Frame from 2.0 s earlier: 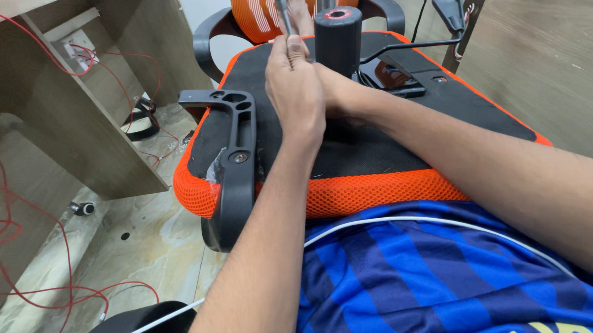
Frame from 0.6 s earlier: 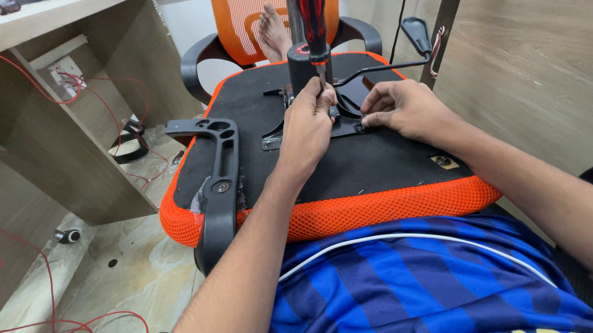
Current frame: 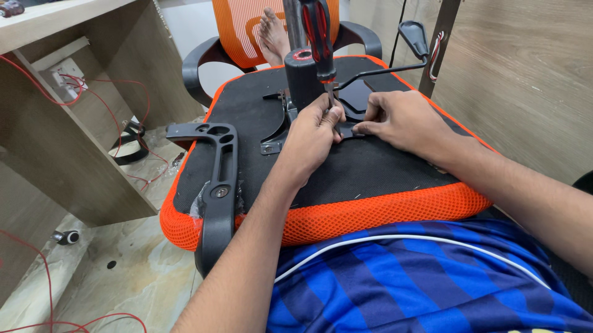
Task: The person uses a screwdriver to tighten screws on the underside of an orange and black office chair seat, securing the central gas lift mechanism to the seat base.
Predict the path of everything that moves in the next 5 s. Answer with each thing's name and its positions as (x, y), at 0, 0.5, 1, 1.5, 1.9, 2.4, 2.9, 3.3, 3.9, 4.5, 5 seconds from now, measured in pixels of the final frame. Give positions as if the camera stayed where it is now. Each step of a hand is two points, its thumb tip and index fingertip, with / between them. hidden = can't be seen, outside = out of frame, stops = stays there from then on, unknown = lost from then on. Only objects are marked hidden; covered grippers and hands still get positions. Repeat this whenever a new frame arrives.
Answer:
red and black screwdriver: (325, 70) (329, 70) (328, 71) (329, 70) (329, 71) (329, 71) (333, 70) (332, 71) (369, 47) (377, 47) (377, 52)
left hand: (338, 106)/(345, 119) (340, 108)/(345, 122) (338, 109)/(346, 120) (338, 107)/(345, 120) (338, 109)/(345, 121) (339, 110)/(345, 123) (338, 106)/(346, 122) (341, 106)/(347, 121) (300, 74)/(325, 81) (360, 94)/(359, 102) (369, 103)/(366, 104)
right hand: (360, 131)/(374, 124) (357, 133)/(373, 124) (355, 133)/(378, 125) (359, 132)/(376, 125) (359, 134)/(370, 125) (359, 134)/(377, 126) (361, 133)/(374, 127) (361, 85)/(350, 77) (373, 26)/(361, 38) (381, 30)/(376, 43) (378, 37)/(370, 45)

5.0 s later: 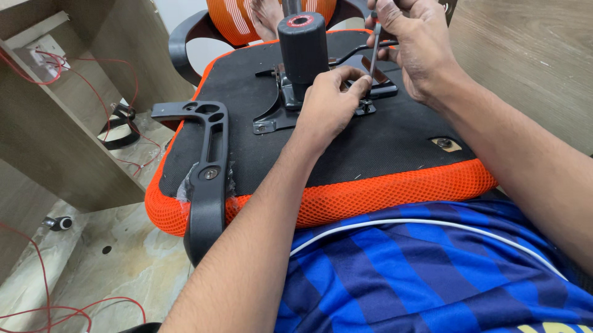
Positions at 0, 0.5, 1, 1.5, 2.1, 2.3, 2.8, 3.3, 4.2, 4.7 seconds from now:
red and black screwdriver: (379, 19) (374, 21) (364, 21) (370, 14) (365, 14) (364, 17) (372, 11) (368, 17) (372, 18) (377, 17)
left hand: (369, 77)/(366, 79) (375, 92)/(368, 89) (374, 86)/(366, 88) (375, 81)/(370, 85) (375, 84)/(366, 83) (372, 86)/(367, 99) (374, 82)/(373, 88) (375, 85)/(370, 90) (377, 88)/(367, 92) (377, 88)/(370, 88)
right hand: outside/(372, 10) (367, 9)/(359, 25) (351, 23)/(349, 25) (354, 16)/(358, 13) (351, 17)/(359, 12) (366, 5)/(354, 10) (360, 11)/(361, 5) (353, 24)/(355, 16) (358, 22)/(369, 12) (366, 14)/(368, 10)

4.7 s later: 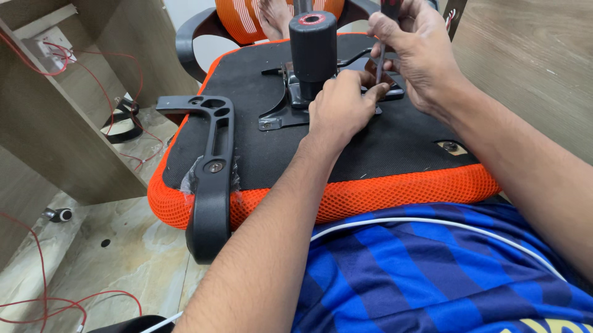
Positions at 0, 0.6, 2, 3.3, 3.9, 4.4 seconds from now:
right hand: (377, 15)/(379, 11) (365, 20)/(374, 12) (364, 20)/(371, 20) (363, 23)/(376, 15) (366, 25)/(369, 20) (367, 22)/(370, 16)

